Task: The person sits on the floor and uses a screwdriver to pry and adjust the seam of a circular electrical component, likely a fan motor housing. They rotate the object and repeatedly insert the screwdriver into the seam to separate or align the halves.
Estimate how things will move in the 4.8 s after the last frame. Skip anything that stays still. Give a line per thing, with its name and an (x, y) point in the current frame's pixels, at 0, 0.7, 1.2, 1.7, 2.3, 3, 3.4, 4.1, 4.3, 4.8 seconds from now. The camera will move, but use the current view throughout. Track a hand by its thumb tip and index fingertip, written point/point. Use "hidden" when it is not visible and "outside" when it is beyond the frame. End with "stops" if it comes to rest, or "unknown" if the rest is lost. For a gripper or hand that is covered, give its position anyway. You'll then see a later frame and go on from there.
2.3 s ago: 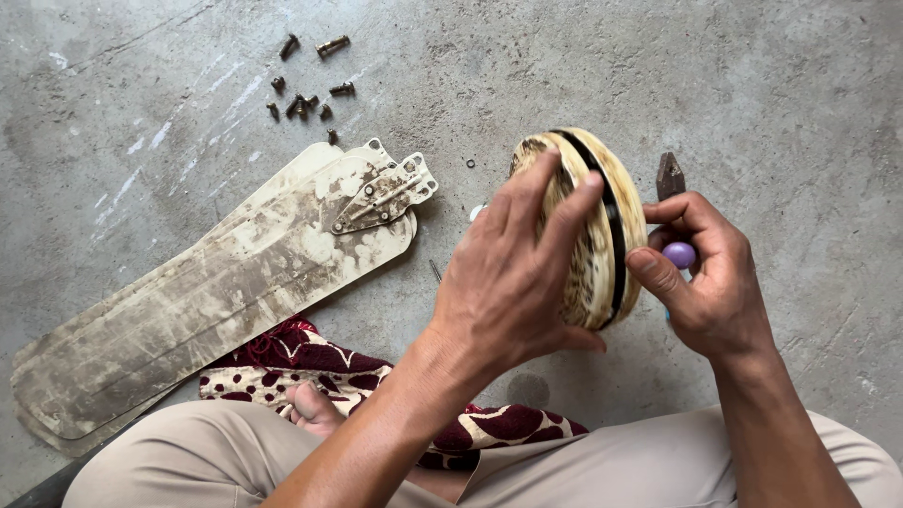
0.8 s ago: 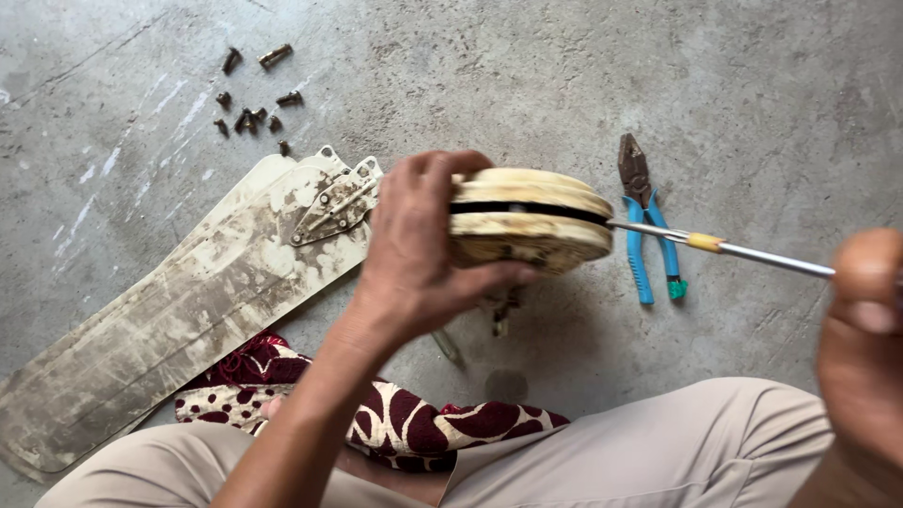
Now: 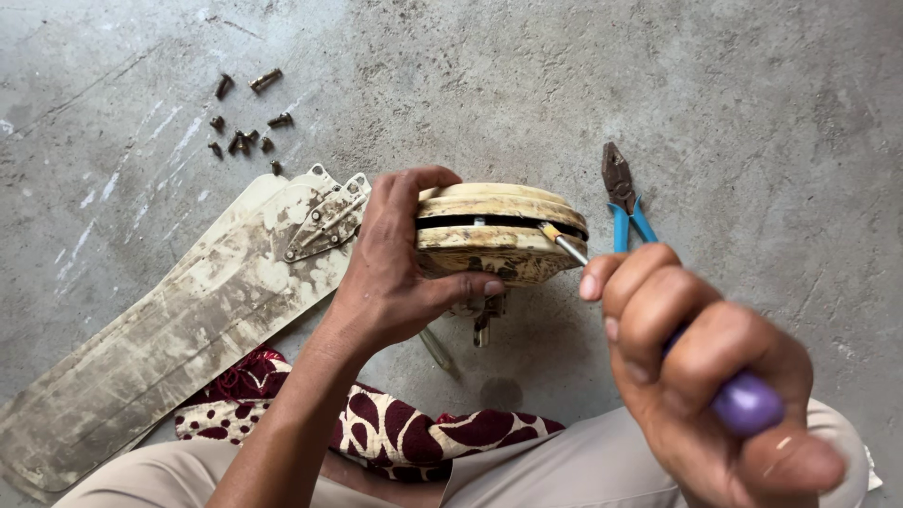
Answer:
round cream fan motor housing: (497, 236) (511, 234) (519, 233) (527, 226) (548, 242) (549, 244) (549, 242) (493, 220) stops
purple-handled screwdriver: (621, 289) (651, 251) (655, 292) (623, 280) (617, 262) (656, 307) (677, 231) (600, 254) (576, 264) (577, 277)
left hand: (502, 298)/(452, 185) (511, 296)/(477, 186) (518, 294)/(477, 184) (539, 287)/(488, 184) (548, 301)/(525, 199) (549, 302)/(529, 200) (536, 301)/(528, 193) (544, 311)/(450, 151) (543, 304)/(446, 147) (510, 310)/(469, 154)
right hand: (864, 452)/(700, 401) outside/(798, 322) (701, 424)/(808, 449) (731, 406)/(780, 417) (896, 313)/(773, 360) (635, 322)/(663, 326) (607, 211)/(623, 193) (534, 257)/(544, 215) (509, 273)/(531, 203) (531, 283)/(528, 213)

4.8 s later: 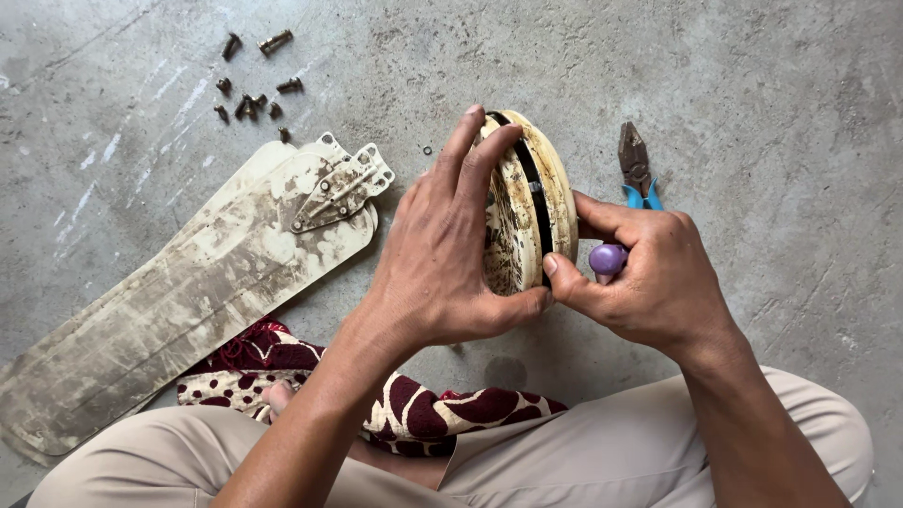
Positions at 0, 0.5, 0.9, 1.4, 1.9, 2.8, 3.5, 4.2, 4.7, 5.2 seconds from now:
round cream fan motor housing: (525, 200) (528, 208) (530, 208) (532, 203) (542, 196) (507, 183) (510, 189) (511, 194) stops
purple-handled screwdriver: (607, 261) (604, 266) (620, 263) (622, 264) (639, 247) (746, 304) (593, 291) (620, 286) (626, 267) (608, 307)
left hand: (536, 293)/(503, 125) (541, 291)/(502, 132) (534, 305)/(502, 132) (547, 302)/(503, 131) (580, 292)/(507, 125) (578, 245)/(445, 129) (575, 245)/(448, 132) (574, 251)/(450, 138) (574, 249)/(451, 140) (569, 250)/(455, 145)
right hand: (558, 266)/(558, 192) (558, 275)/(557, 198) (556, 276)/(561, 200) (566, 269)/(573, 198) (591, 244)/(588, 181) (875, 420)/(872, 408) (563, 416)/(615, 420) (699, 353)/(667, 371) (690, 352)/(692, 351) (626, 416)/(652, 413)

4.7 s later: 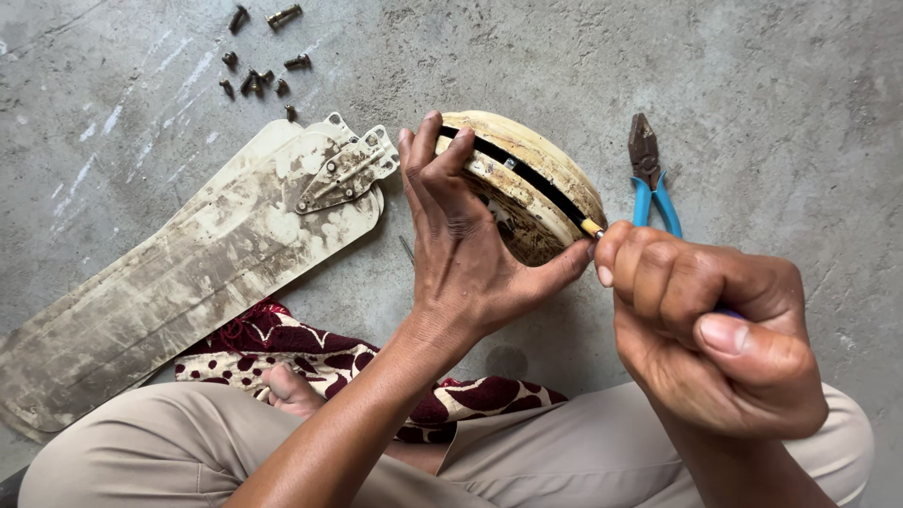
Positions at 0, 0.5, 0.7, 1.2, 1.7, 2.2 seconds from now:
round cream fan motor housing: (522, 186) (522, 190) (519, 190) (510, 183) (508, 184) (494, 177)
purple-handled screwdriver: (642, 261) (626, 301) (613, 314) (620, 292) (626, 305) (660, 330)
left hand: (584, 243)/(464, 129) (579, 244)/(468, 134) (572, 246)/(463, 132) (562, 252)/(461, 124) (566, 244)/(446, 119) (544, 222)/(418, 109)
right hand: (708, 348)/(706, 347) (645, 411)/(668, 408) (605, 454)/(638, 442) (633, 388)/(652, 388) (656, 427)/(687, 425) (700, 488)/outside

